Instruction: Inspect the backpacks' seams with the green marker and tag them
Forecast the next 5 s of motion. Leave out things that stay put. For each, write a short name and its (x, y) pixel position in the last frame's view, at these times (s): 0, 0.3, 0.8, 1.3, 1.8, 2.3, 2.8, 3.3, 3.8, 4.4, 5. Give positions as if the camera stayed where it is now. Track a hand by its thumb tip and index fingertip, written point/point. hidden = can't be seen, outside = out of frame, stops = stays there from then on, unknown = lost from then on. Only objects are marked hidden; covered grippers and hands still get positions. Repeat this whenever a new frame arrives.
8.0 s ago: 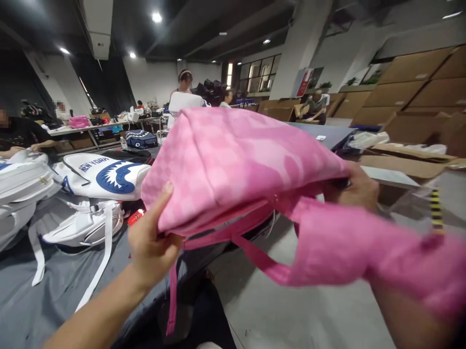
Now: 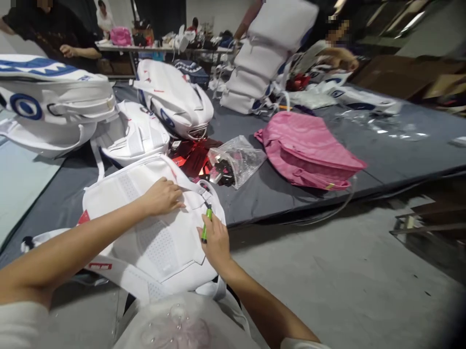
white shark-print backpack: (149, 228) (159, 224) (152, 217) (146, 213) (144, 212) (143, 213) (146, 216) (151, 225) (158, 233) (195, 258) (197, 248)
green marker: (207, 224) (207, 226) (206, 205) (197, 204) (195, 195) (195, 195) (196, 195) (194, 195) (228, 239) (210, 248) (203, 239)
left hand: (186, 207)/(174, 201) (169, 186)/(159, 184) (175, 205)/(170, 203) (172, 205)/(172, 207) (171, 204)/(171, 207) (171, 205)/(172, 208) (171, 204)/(172, 206) (171, 203)/(168, 202) (170, 212)/(157, 215) (165, 260)/(154, 245) (183, 208)/(196, 177)
right hand: (201, 228)/(202, 216) (200, 228)/(202, 217) (190, 206)/(196, 205) (182, 200)/(186, 203) (180, 195)/(186, 202) (181, 195)/(187, 202) (182, 195)/(187, 203) (181, 197)/(187, 207) (201, 230)/(196, 211) (195, 237)/(190, 236) (190, 241)/(186, 230)

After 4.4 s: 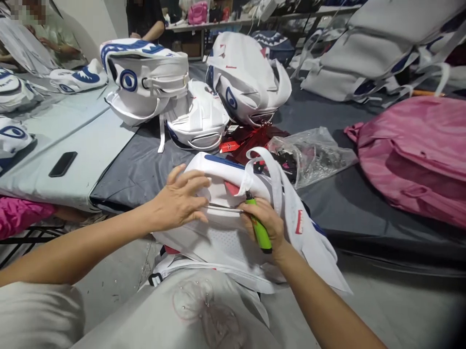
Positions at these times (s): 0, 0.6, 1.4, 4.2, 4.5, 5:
white shark-print backpack: (240, 228) (240, 225) (236, 214) (227, 212) (248, 222) (240, 230)
green marker: (258, 225) (250, 218) (250, 183) (239, 200) (238, 203) (216, 208)
left hand: (212, 219)/(203, 205) (231, 187)/(254, 158) (231, 186)/(250, 158) (227, 177)/(239, 157) (229, 188)/(244, 157) (196, 191)/(209, 156)
right hand: (243, 212)/(241, 207) (235, 215)/(234, 204) (235, 187)/(242, 170) (233, 200)/(227, 197) (235, 203)/(229, 198) (207, 208)/(204, 207)

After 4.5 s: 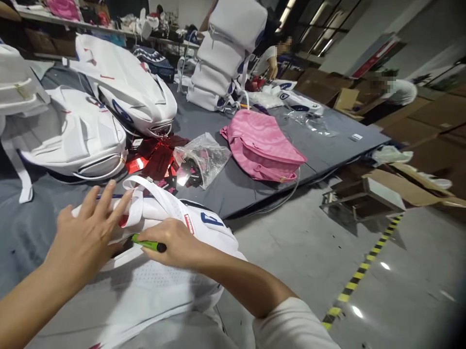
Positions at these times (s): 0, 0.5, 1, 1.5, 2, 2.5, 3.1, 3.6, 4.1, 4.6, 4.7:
white shark-print backpack: (157, 271) (166, 263) (160, 259) (162, 261) (158, 260) (158, 259) (155, 257) (146, 267) (148, 257) (154, 259) (154, 259)
green marker: (148, 243) (121, 268) (124, 264) (102, 228) (105, 259) (103, 261) (94, 263) (99, 257) (183, 179) stops
left hand: (130, 233)/(131, 194) (94, 249)/(98, 196) (89, 265)/(90, 205) (80, 255)/(83, 208) (79, 251)/(67, 208) (78, 251)/(70, 210) (78, 251)/(71, 211) (80, 248)/(67, 209) (81, 245)/(68, 209) stops
right hand: (143, 246)/(135, 242) (106, 277)/(104, 275) (117, 268)/(106, 265) (100, 251)/(82, 239) (97, 264)/(89, 257) (92, 263)/(88, 258) (89, 265)/(85, 261) (90, 262)/(85, 265) (168, 180)/(160, 180) (167, 188)/(166, 189) (167, 190)/(167, 192)

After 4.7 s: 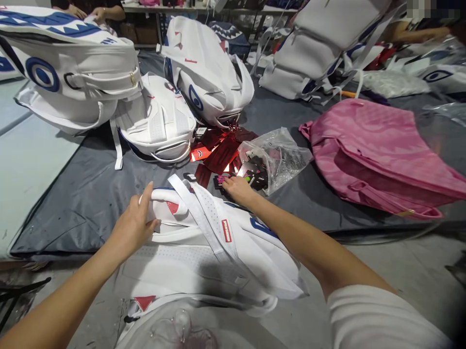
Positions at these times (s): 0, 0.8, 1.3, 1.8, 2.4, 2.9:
white shark-print backpack: (208, 252) (209, 262) stops
green marker: (246, 179) (238, 206) (245, 221) (269, 185) (276, 196) (232, 218)
black and pink tag: (222, 180) (186, 225) (211, 205) (209, 184) (232, 199) (186, 219)
left hand: (155, 217)/(150, 185) (189, 216)/(182, 225) (205, 212)/(206, 216) (206, 191)/(202, 196) (225, 202)/(218, 207) (181, 237)/(183, 244)
right hand: (226, 187)/(225, 188) (209, 228)/(191, 221) (219, 210)/(222, 218) (242, 177)/(248, 182) (236, 197)/(240, 206) (193, 216)/(199, 222)

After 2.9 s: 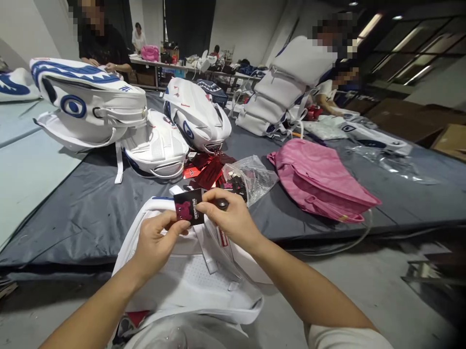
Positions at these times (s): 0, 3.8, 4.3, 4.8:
pink backpack: (322, 181) (372, 200) (390, 157) (390, 157)
white shark-print backpack: (189, 267) hidden hidden (215, 250)
green marker: (220, 204) (346, 241) (294, 201) hidden
clear plastic bag of tags: (251, 178) (251, 178) (255, 180) (221, 179)
right hand: (195, 203)/(198, 209) (312, 216)/(300, 204) (272, 188)/(269, 175) (226, 187)/(225, 176)

